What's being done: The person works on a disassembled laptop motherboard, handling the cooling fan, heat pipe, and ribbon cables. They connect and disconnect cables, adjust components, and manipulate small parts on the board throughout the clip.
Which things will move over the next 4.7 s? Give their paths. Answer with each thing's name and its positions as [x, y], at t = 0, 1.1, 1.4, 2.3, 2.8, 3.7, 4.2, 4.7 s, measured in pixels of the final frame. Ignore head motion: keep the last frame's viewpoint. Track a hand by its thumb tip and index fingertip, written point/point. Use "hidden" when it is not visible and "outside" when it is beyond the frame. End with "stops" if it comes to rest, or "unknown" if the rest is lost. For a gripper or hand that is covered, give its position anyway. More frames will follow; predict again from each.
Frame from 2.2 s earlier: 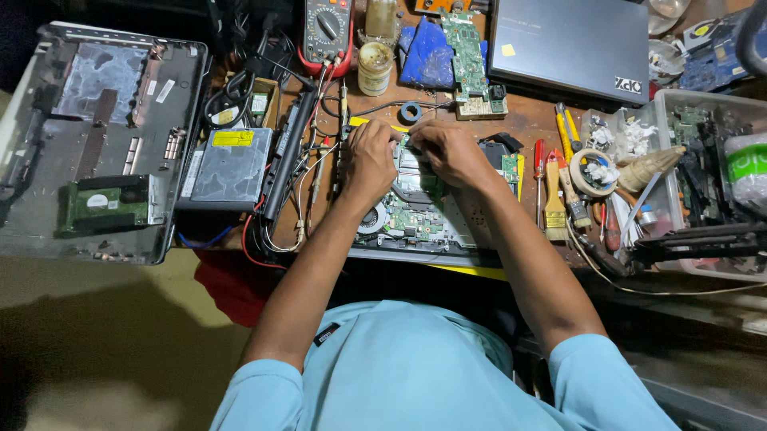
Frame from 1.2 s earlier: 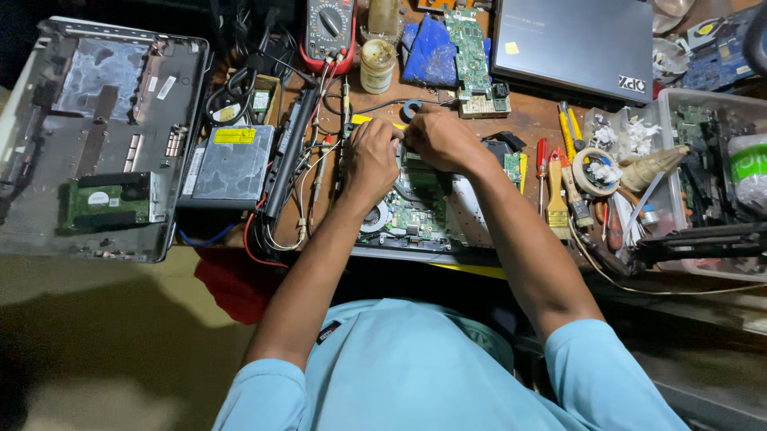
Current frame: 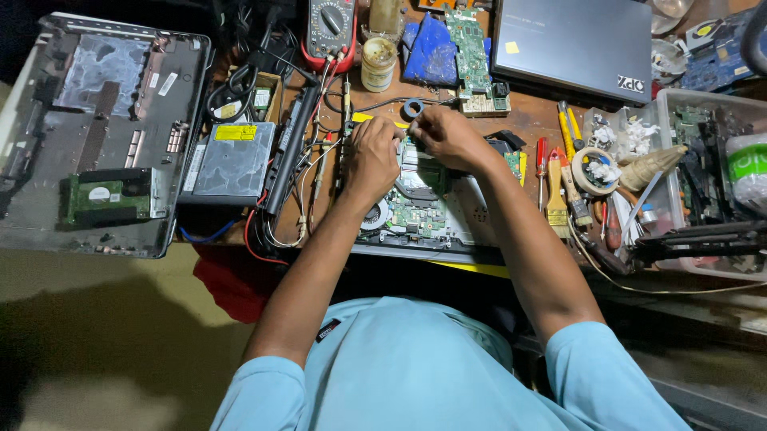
left hand: [395, 139]/[399, 141] [400, 143]/[404, 140] [403, 145]/[406, 142] [403, 146]/[411, 139] [397, 151]/[411, 150] [395, 156]/[412, 152] [390, 150]/[409, 148] [388, 146]/[405, 141]

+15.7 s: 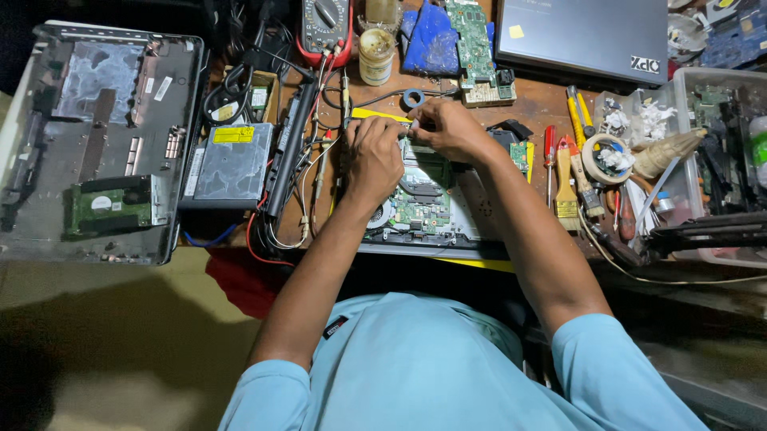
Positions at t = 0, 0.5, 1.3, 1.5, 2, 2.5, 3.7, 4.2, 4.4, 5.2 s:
left hand: [388, 142]/[405, 135] [388, 141]/[405, 134] [406, 132]/[409, 133] [408, 135]/[408, 133] [411, 134]/[407, 132] [410, 129]/[406, 135] [397, 128]/[406, 125] stops
right hand: [413, 137]/[422, 139] [409, 136]/[419, 137] [439, 147]/[442, 146] [437, 168]/[440, 167] [429, 185]/[429, 185] [427, 186]/[428, 187] [417, 136]/[415, 131] stops

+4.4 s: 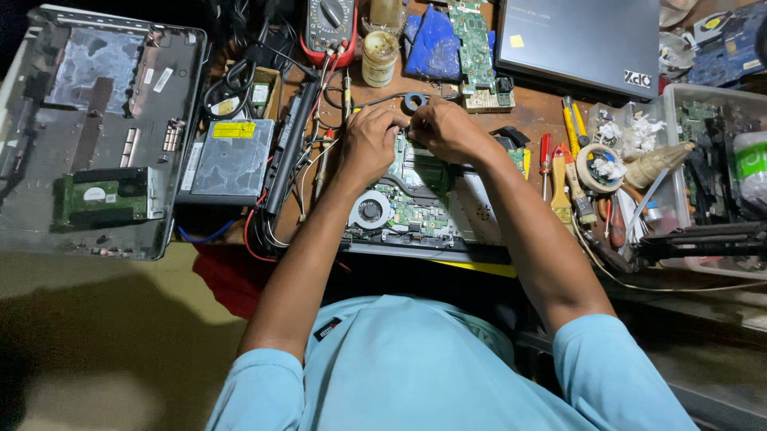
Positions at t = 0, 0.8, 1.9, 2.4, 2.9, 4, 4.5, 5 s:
thin black laptop cable with flat connector: [405, 129] [404, 130] [406, 129] [399, 127] [392, 127] [374, 130] [367, 132] [366, 130]
left hand: [398, 128]/[407, 127] [398, 130]/[407, 127] [397, 128]/[406, 127] [364, 114]/[382, 102] [349, 122]/[356, 111] [360, 130]/[357, 125] [356, 131]/[352, 124] [353, 131]/[353, 121]
right hand: [417, 135]/[415, 134] [418, 133]/[415, 134] [416, 141]/[416, 138] [415, 140]/[416, 139] [416, 147]/[413, 142] [377, 157]/[371, 138] [371, 159]/[366, 139] [379, 160]/[365, 139]

